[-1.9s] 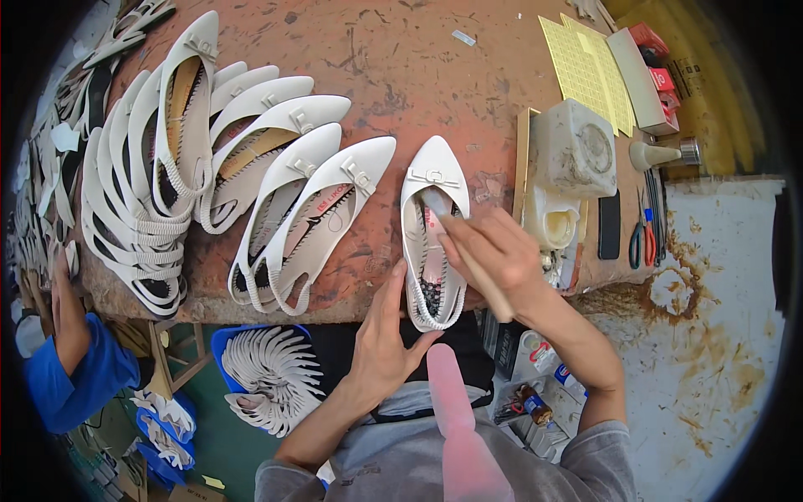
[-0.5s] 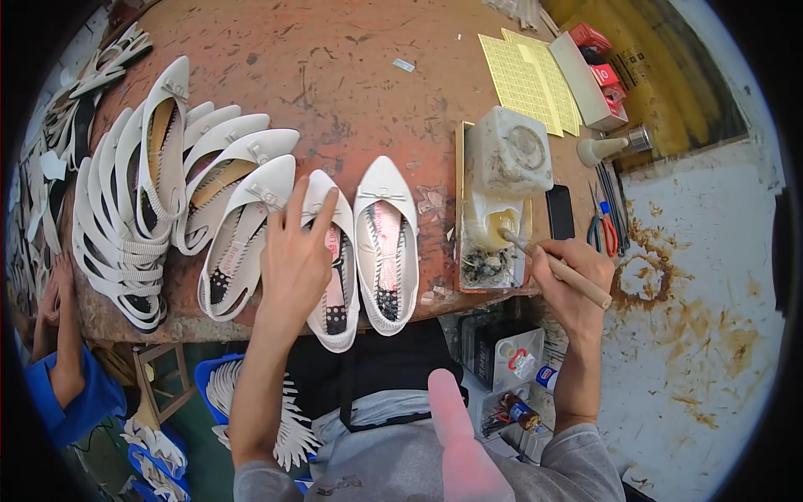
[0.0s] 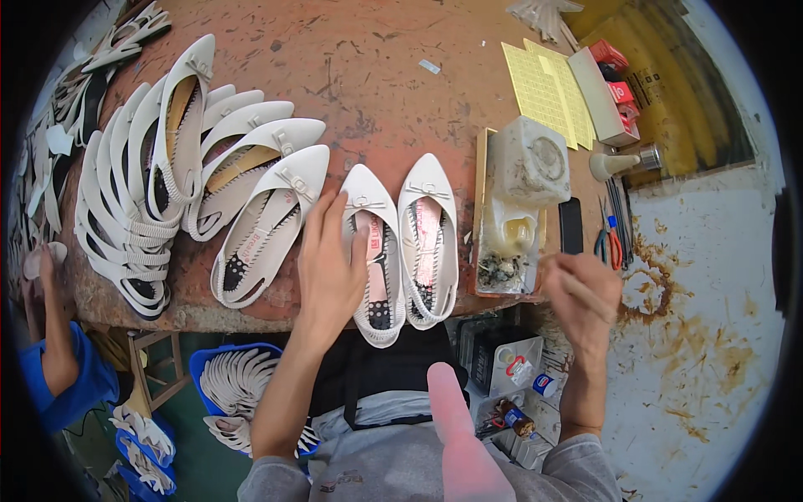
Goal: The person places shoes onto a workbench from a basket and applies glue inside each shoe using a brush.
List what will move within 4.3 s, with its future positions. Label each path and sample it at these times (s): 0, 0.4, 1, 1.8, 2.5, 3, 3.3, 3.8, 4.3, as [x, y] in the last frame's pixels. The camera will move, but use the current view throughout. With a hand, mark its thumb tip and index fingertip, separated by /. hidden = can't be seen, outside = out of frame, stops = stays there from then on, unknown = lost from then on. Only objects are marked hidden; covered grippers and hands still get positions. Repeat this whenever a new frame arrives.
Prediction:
wooden-handled glue brush: [575, 289] [458, 280] [431, 271] [411, 291] [584, 254] [566, 290] [572, 279] [357, 275] [356, 277]
white slingback shoe with pale insole: [267, 228] [267, 228] [267, 228] [267, 228] [307, 269] [318, 275] [307, 267] [316, 259] [316, 259]
left hand: [354, 234]/[345, 198] [396, 354]/[331, 269] [394, 347]/[332, 266] [380, 347]/[331, 269] [312, 266]/[315, 243] [297, 213]/[306, 183] [344, 336]/[312, 283] [346, 347]/[274, 291] [347, 349]/[277, 289]
right hand: [548, 265]/[551, 266] [437, 276]/[437, 263] [411, 294]/[404, 283] [391, 273]/[388, 263] [566, 243]/[567, 243] [545, 266]/[547, 268] [548, 266]/[552, 265] [332, 284]/[335, 274] [334, 289]/[328, 276]

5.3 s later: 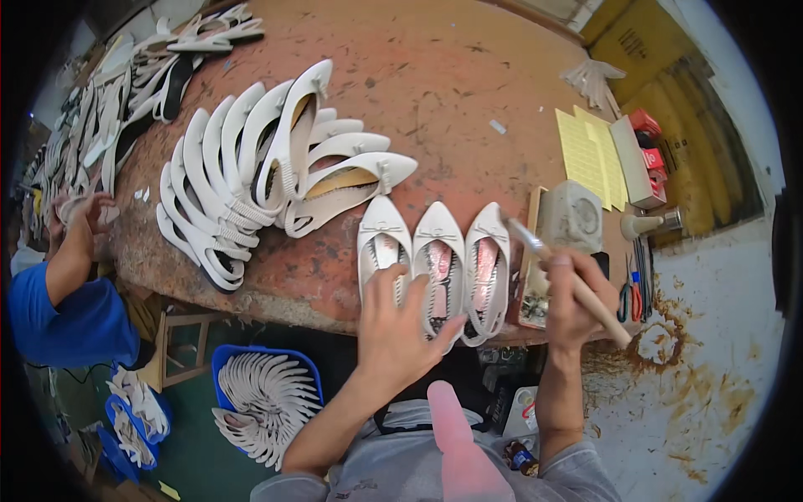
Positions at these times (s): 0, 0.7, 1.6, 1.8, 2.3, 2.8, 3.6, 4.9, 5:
wooden-handled glue brush: [567, 279] [639, 311] [616, 300] [618, 317] [604, 308] [589, 329] [509, 305] [609, 306] [608, 300]
white slingback shoe with pink insole: [486, 272] [526, 181] [546, 98] stops
white slingback shoe with pink insole: [438, 269] [481, 158] [518, 85] stops
white slingback shoe with pale insole: [384, 261] [424, 161] [486, 76] stops
white slingback shoe with yellow insole: [295, 132] [295, 132] [295, 132] [295, 132] [295, 132] [455, 273] [463, 268] [462, 259] [462, 259]
white slingback shoe with yellow insole: [345, 188] [345, 188] [370, 180] [383, 186] [427, 224] [404, 259] [409, 255] stops
left hand: [454, 322]/[420, 273] [510, 193]/[491, 200] [375, 178]/[364, 162] [350, 184]/[349, 177] [451, 276]/[438, 245] [442, 358]/[439, 333] [450, 359]/[434, 297] [410, 340]/[419, 314] [409, 337]/[417, 320]
right hand: [559, 256]/[553, 252] [645, 309]/[641, 300] [627, 301]/[620, 289] [627, 311]/[621, 298] [591, 296]/[593, 294] [576, 310]/[580, 309] [486, 308]/[488, 301] [593, 294]/[593, 292] [596, 292]/[596, 293]

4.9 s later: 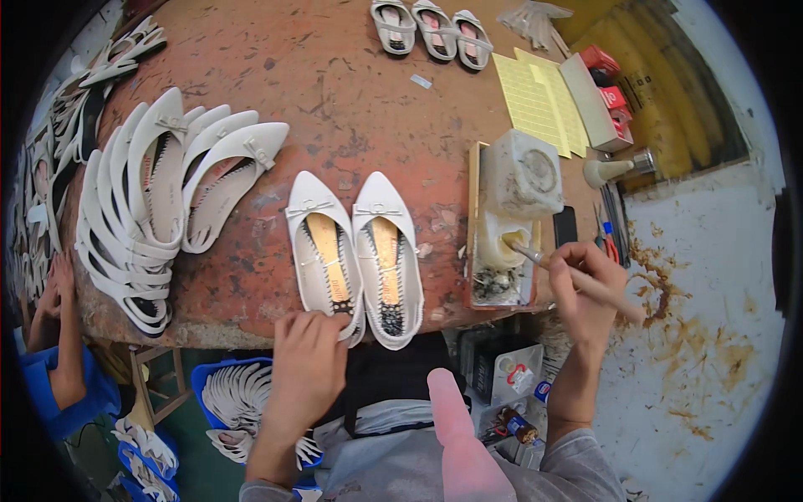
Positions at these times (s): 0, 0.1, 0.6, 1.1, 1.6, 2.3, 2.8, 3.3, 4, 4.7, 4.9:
wooden-handled glue brush: [575, 276] [575, 263] [564, 302] [386, 276] [381, 276] [356, 272] [564, 252] [573, 246] [565, 262] [554, 280] [555, 284]
white slingback shoe with yellow insole: [386, 260] [386, 260] [386, 260] [386, 260] [386, 260] [386, 260] [391, 248] [324, 26] [350, 21] stops
white slingback shoe with yellow insole: [324, 257] [327, 257] [322, 260] [328, 261] [332, 259] [331, 256] [333, 231] [289, 26] [311, 22] stops
white slingback shoe with white insole: [158, 169] [158, 169] [158, 169] [158, 169] [158, 169] [158, 169] [158, 169] [158, 169] [158, 169] [174, 163] [170, 163]
white slingback shoe with white insole: [127, 157] [127, 157] [127, 157] [127, 157] [127, 157] [127, 157] [127, 157] [127, 157] [127, 157] [152, 138] [154, 133]
left hand: [345, 348]/[345, 319] [340, 345]/[344, 326] [332, 349]/[340, 330] [354, 355]/[297, 291] [356, 353]/[299, 291] [356, 353]/[303, 289] [368, 250]/[356, 251] [301, 23]/[297, 25] [159, 223]/[99, 219] [157, 197]/[134, 155] [143, 171]/[139, 150]
right hand: [553, 263]/[553, 260] [557, 255]/[558, 256] [539, 278]/[542, 279] [356, 277]/[362, 269] [357, 294]/[353, 280] [344, 260]/[339, 250] [559, 231]/[554, 224] [576, 236]/[572, 224] [573, 259]/[566, 242] [559, 278]/[554, 261] [559, 280]/[553, 264]

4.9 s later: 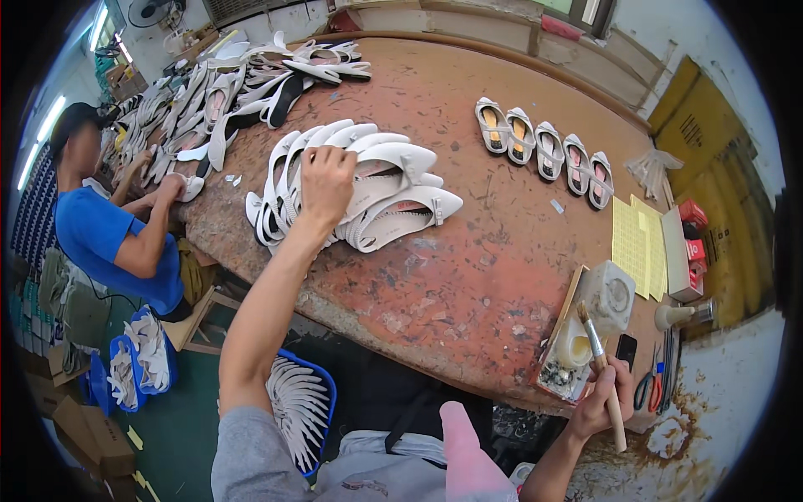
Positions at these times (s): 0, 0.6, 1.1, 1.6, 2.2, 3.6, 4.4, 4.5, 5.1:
wooden-handled glue brush: [604, 374] [600, 370] [619, 391] [616, 377] [600, 392] [549, 353] [573, 377] [613, 374] [605, 386]
white slingback shoe with white insole: [380, 178] [525, 261] [540, 315] [540, 315] [519, 327] [524, 321] [526, 313] stops
white slingback shoe with white insole: [364, 148] [479, 302] [474, 296] [474, 296] [468, 303] [473, 309] [474, 304] [473, 307] [478, 316]
white slingback shoe with pink insole: [401, 217] [401, 217] [408, 210] [450, 273] [448, 277] [438, 284] [438, 284] [438, 284] [435, 290]
left hand: [348, 169]/[353, 153] [499, 262]/[499, 249] [387, 196]/[387, 186] [441, 272]/[434, 247] [470, 379]/[482, 352] [475, 396]/[491, 345] [463, 391]/[478, 345] [458, 393]/[475, 352] [438, 391]/[454, 339]
right hand: [608, 370]/[607, 359] [605, 366]/[603, 354] [623, 385]/[626, 374] [606, 364]/[610, 362] [597, 369]/[598, 371] [531, 351]/[534, 337] [561, 360]/[564, 355] [601, 360]/[603, 359] [599, 370]/[601, 369]

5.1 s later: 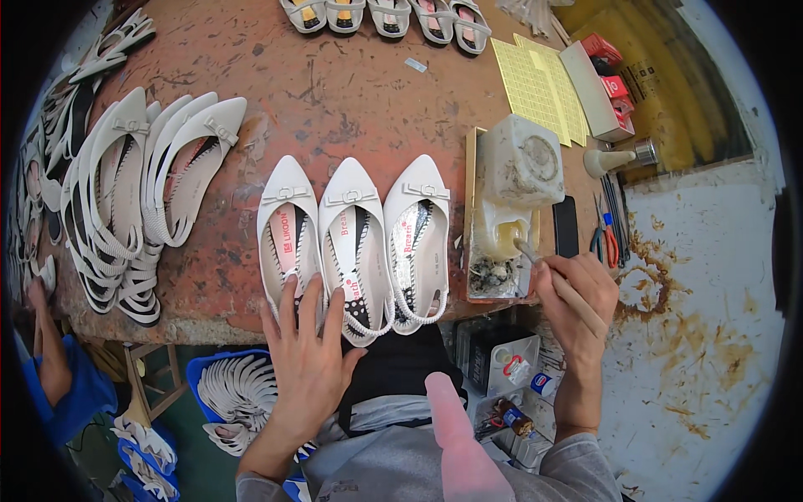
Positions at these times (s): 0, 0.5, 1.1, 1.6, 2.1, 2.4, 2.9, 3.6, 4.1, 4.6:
wooden-handled glue brush: [561, 287] [434, 290] [416, 273] [392, 280] [567, 259] [563, 282] [566, 282] [367, 324] [341, 276] [379, 304]
white slingback shoe with pink insole: [290, 241] [293, 243] [295, 242] [295, 244] [303, 242] [306, 252] [310, 254] [313, 252] stops
left hand: [357, 357]/[338, 296] [364, 352]/[331, 298] [367, 350]/[334, 296] [367, 353]/[337, 297] [340, 338]/[333, 321] [333, 348]/[327, 325] [329, 355]/[295, 299] [331, 351]/[298, 301] [338, 351]/[301, 303] [337, 349]/[302, 294]
right hand: [546, 267]/[549, 267] [408, 283]/[411, 271] [382, 283]/[375, 266] [378, 265]/[373, 250] [547, 248]/[549, 247] [545, 265]/[549, 264] [543, 269]/[549, 268] [339, 336]/[333, 325] [330, 253]/[317, 237] [355, 290]/[349, 287]

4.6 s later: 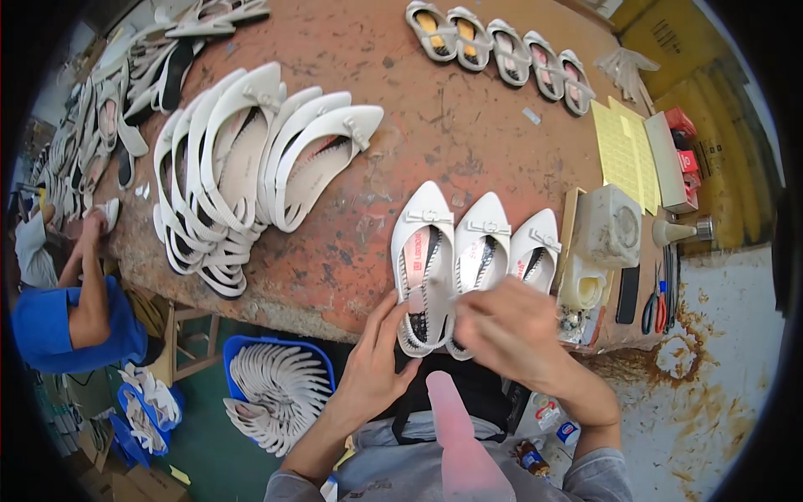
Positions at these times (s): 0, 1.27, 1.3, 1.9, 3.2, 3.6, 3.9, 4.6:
wooden-handled glue brush: [489, 329] [638, 306] [639, 307] [629, 304] [625, 339] [630, 348] [632, 343] [540, 309]
white slingback shoe with white insole: [533, 257] [254, 13] [240, 18] [173, 75] stops
white slingback shoe with white insole: [482, 251] outside outside [128, 64] hidden hidden hidden hidden
white slingback shoe with pink insole: [423, 267] outside outside hidden hidden hidden hidden hidden
white slingback shoe with white insole: [241, 142] [241, 142] [241, 142] [477, 192] [510, 253] [496, 276] stops
white slingback shoe with yellow insole: hidden hidden hidden [382, 205] [459, 232] [442, 259] stops
white slingback shoe with pink insole: [321, 163] [321, 163] [321, 163] [321, 163] [407, 228] [388, 259] stops
left hand: [421, 362]/[407, 306] [247, 5]/outside [222, 3]/outside [441, 185]/[441, 173] [470, 326]/[474, 305] [459, 366]/[467, 332] [460, 368]/[470, 314] [463, 367]/[468, 314]
right hand: [468, 313]/[467, 310] [647, 294]/[638, 284] [646, 294]/[637, 284] [635, 294]/[627, 281] [610, 320]/[614, 322] [609, 325]/[613, 330] [610, 324]/[612, 323] [517, 313]/[516, 301]

